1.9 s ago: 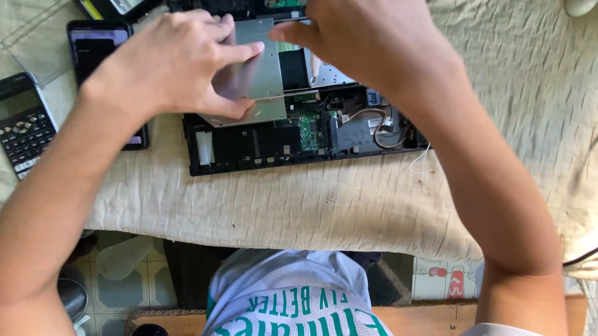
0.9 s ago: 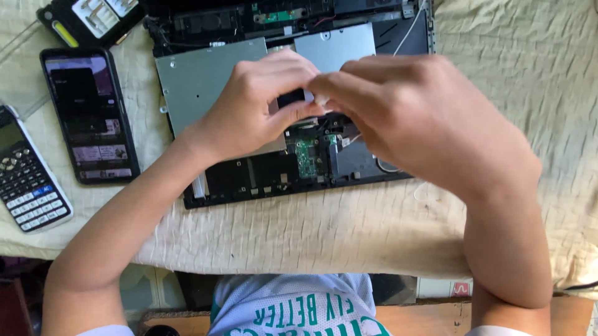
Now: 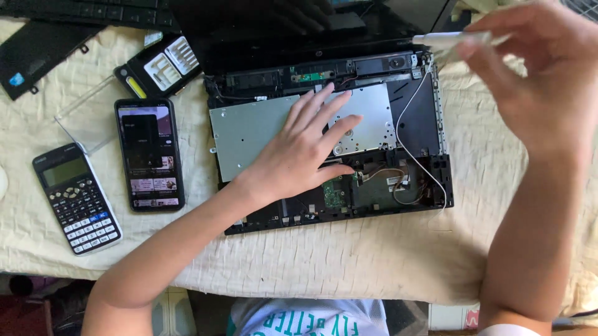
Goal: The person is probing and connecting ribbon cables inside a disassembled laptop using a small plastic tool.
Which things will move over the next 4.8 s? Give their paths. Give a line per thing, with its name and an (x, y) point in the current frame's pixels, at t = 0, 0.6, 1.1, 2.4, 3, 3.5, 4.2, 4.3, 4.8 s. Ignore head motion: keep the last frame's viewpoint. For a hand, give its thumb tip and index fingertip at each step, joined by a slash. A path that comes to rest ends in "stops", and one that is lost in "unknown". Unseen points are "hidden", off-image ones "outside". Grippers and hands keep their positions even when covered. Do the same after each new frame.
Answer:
white precision screwdriver: (450, 39) (436, 55) (422, 71) (415, 56) (414, 56) (365, 106) (351, 116) (352, 112) (360, 108)
left hand: (354, 173)/(360, 117) (348, 160)/(354, 124) (347, 160)/(355, 124) (348, 161)/(355, 126) (348, 162)/(354, 122) (344, 136)/(331, 115) (334, 125)/(326, 130) (331, 124)/(325, 129) (310, 102)/(310, 112)
right hand: (458, 40)/(472, 29) (420, 62)/(413, 57) (398, 73)/(403, 63) (417, 61)/(414, 56) (407, 60)/(411, 58) (340, 110)/(346, 116) (335, 124)/(336, 133) (338, 123)/(340, 133) (360, 123)/(354, 98)

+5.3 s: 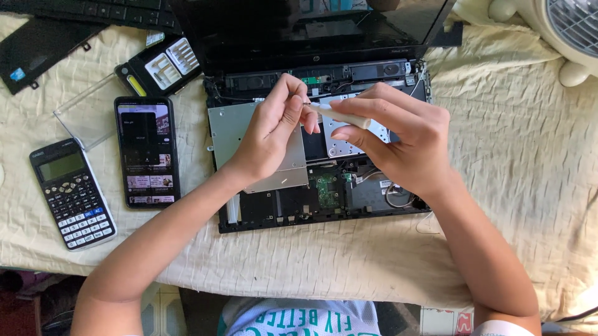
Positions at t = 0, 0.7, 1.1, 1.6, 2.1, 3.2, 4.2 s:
white precision screwdriver: (342, 116) (334, 110) (332, 107) (333, 108) (375, 82) (360, 80) (360, 66)
left hand: (298, 99)/(304, 110) (305, 100)/(306, 112) (304, 98)/(305, 110) (309, 102)/(311, 111) (312, 103)/(323, 94) (318, 110)/(323, 97) (364, 83)/(353, 83)
right hand: (332, 134)/(335, 106) (340, 125)/(340, 109) (349, 115)/(337, 109) (345, 117)/(337, 107) (381, 67)/(390, 71) (348, 81)/(358, 78) (334, 76)/(360, 55)

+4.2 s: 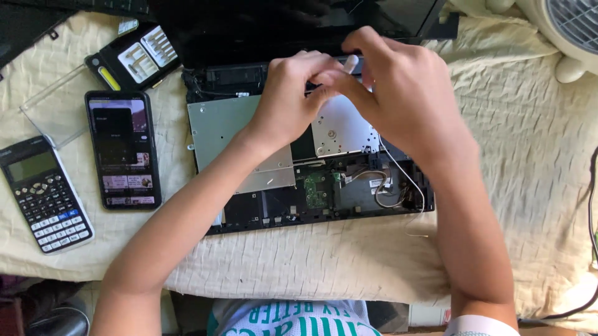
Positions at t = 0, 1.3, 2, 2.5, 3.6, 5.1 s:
white precision screwdriver: (349, 65) (351, 75) (339, 64) (350, 77) (394, 38) (380, 50)
left hand: (354, 83)/(343, 82) (334, 90)/(342, 82) (334, 76)/(341, 80) (349, 81)/(344, 84) (348, 80)/(336, 16) (327, 83)/(348, 41)
right hand: (321, 76)/(350, 52) (323, 59)/(367, 77) (319, 74)/(347, 59) (327, 61)/(375, 94) (385, 17)/(389, 28) (395, 66)/(393, 58)

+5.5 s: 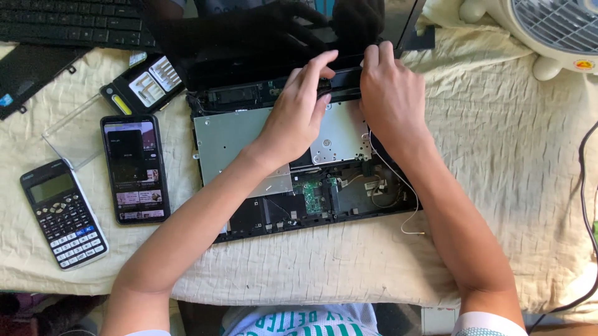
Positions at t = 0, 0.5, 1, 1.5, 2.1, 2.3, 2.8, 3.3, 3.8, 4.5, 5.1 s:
white precision screwdriver: (363, 63) (370, 69) (371, 68) (381, 67) (370, 62) (358, 72) (361, 70) (367, 71) (345, 72) (340, 74) (372, 70)
left hand: (326, 98)/(335, 56) (329, 102)/(338, 61) (328, 99)/(341, 59) (331, 101)/(342, 57) (342, 95)/(345, 67) (343, 86)/(340, 78) (325, 71)/(330, 66) (309, 58)/(317, 57) (298, 55)/(312, 49) (304, 58)/(318, 59) (333, 80)/(336, 76)
right hand: (381, 83)/(374, 70) (366, 78)/(369, 68) (365, 74)/(370, 61) (367, 68)/(374, 60) (351, 68)/(356, 73) (340, 76)/(345, 84) (342, 66)/(335, 90) (356, 76)/(359, 62) (338, 74)/(343, 60) (343, 80)/(337, 78) (380, 49)/(369, 75)

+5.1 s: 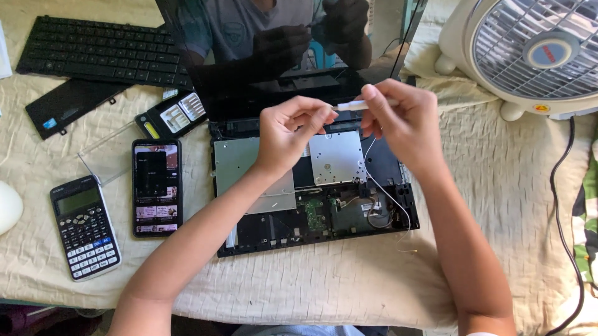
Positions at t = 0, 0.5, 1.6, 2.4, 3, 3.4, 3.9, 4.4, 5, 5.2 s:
white precision screwdriver: (360, 105) (351, 112) (404, 173) (377, 170) (377, 170) (388, 153) (384, 156) (389, 152) (388, 142) (386, 142)
left hand: (330, 111)/(333, 109) (330, 115)/(332, 114) (355, 171)/(359, 155) (349, 176)/(355, 167) (348, 175)/(355, 166) (355, 175)/(347, 160) (354, 163)/(352, 159) (355, 156)/(357, 151) (354, 150)/(353, 144) (354, 148)/(353, 143)
right hand: (365, 89)/(358, 108) (356, 97)/(353, 108) (375, 182)/(391, 180) (362, 172)/(375, 171) (363, 173)/(375, 173) (364, 156)/(379, 154) (360, 156)/(374, 158) (363, 150)/(379, 153) (368, 137)/(375, 138) (371, 137)/(375, 140)

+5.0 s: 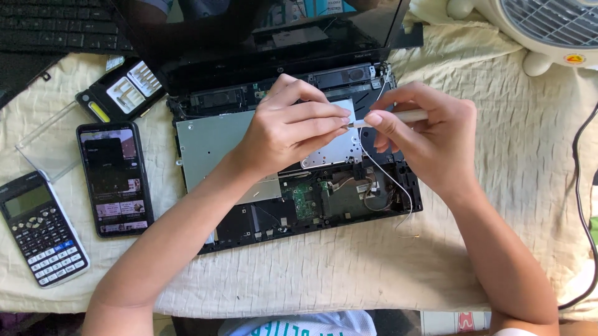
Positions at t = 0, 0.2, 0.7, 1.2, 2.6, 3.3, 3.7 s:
white precision screwdriver: (391, 119) (388, 120) (391, 104) (411, 144) (384, 145) (385, 139) (384, 129)
left hand: (347, 130)/(346, 123) (347, 129)/(346, 121) (350, 130)/(346, 87) (348, 180)/(362, 125) (356, 163)/(340, 146) (355, 144)/(350, 135) (353, 136)/(347, 129)
right hand: (365, 114)/(374, 114) (368, 113)/(373, 116) (387, 98)/(399, 86) (376, 152)/(381, 143) (366, 151)/(379, 147) (367, 147)/(379, 142) (371, 144)/(385, 128)

